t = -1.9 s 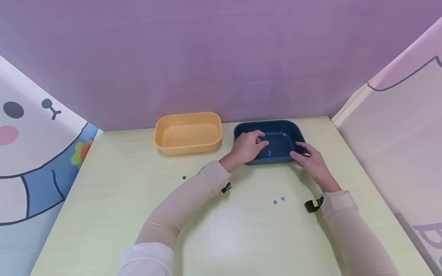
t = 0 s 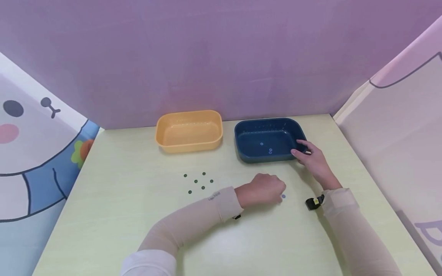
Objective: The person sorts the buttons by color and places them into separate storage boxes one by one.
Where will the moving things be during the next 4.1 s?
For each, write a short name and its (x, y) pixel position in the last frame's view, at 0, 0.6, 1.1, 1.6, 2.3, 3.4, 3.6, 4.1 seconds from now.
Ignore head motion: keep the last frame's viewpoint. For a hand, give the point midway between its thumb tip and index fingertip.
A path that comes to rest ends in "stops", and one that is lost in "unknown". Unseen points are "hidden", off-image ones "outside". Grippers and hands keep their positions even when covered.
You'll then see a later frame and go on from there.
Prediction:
small blue button: hidden hidden hidden hidden (271, 152) (272, 151) (268, 149) (260, 141)
left hand: (278, 200) (274, 202) (276, 201) (279, 200) (280, 197) (271, 153) (267, 149) (259, 140)

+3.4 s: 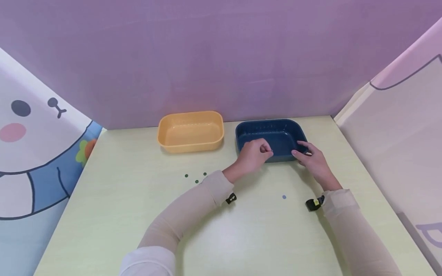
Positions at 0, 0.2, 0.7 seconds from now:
small blue button: (272, 152) (268, 149) (260, 141)
left hand: (271, 153) (267, 150) (259, 141)

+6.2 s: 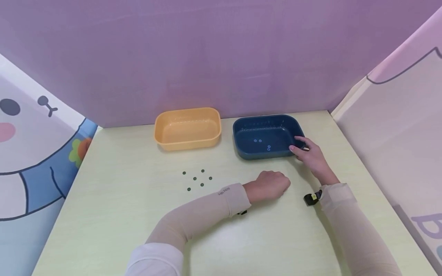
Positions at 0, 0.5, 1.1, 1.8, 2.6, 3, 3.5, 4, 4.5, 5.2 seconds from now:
small blue button: hidden hidden hidden hidden hidden hidden (283, 163) (281, 155) (280, 151) (275, 134)
left hand: (277, 190) (278, 191) (282, 191) (285, 183) (284, 172) (284, 169) (283, 163) (280, 155) (279, 151) (275, 134)

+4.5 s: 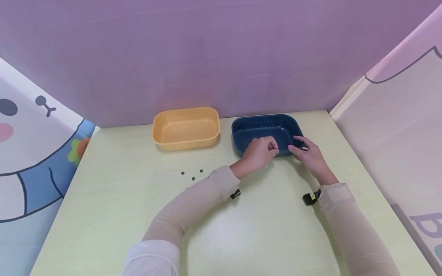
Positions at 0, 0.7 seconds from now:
small blue button: (278, 151) (274, 134)
left hand: (277, 151) (273, 133)

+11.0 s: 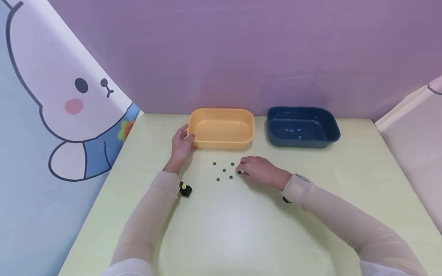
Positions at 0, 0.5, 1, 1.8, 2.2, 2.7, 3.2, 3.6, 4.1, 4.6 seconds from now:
small dark green button: (240, 172) (239, 172) (240, 171) (242, 172) (242, 173) (240, 167) (241, 146) (241, 135) (238, 130) (239, 144)
right hand: (238, 175) (238, 174) (239, 173) (242, 173) (241, 173) (240, 167) (240, 146) (241, 135) (239, 130) (239, 130)

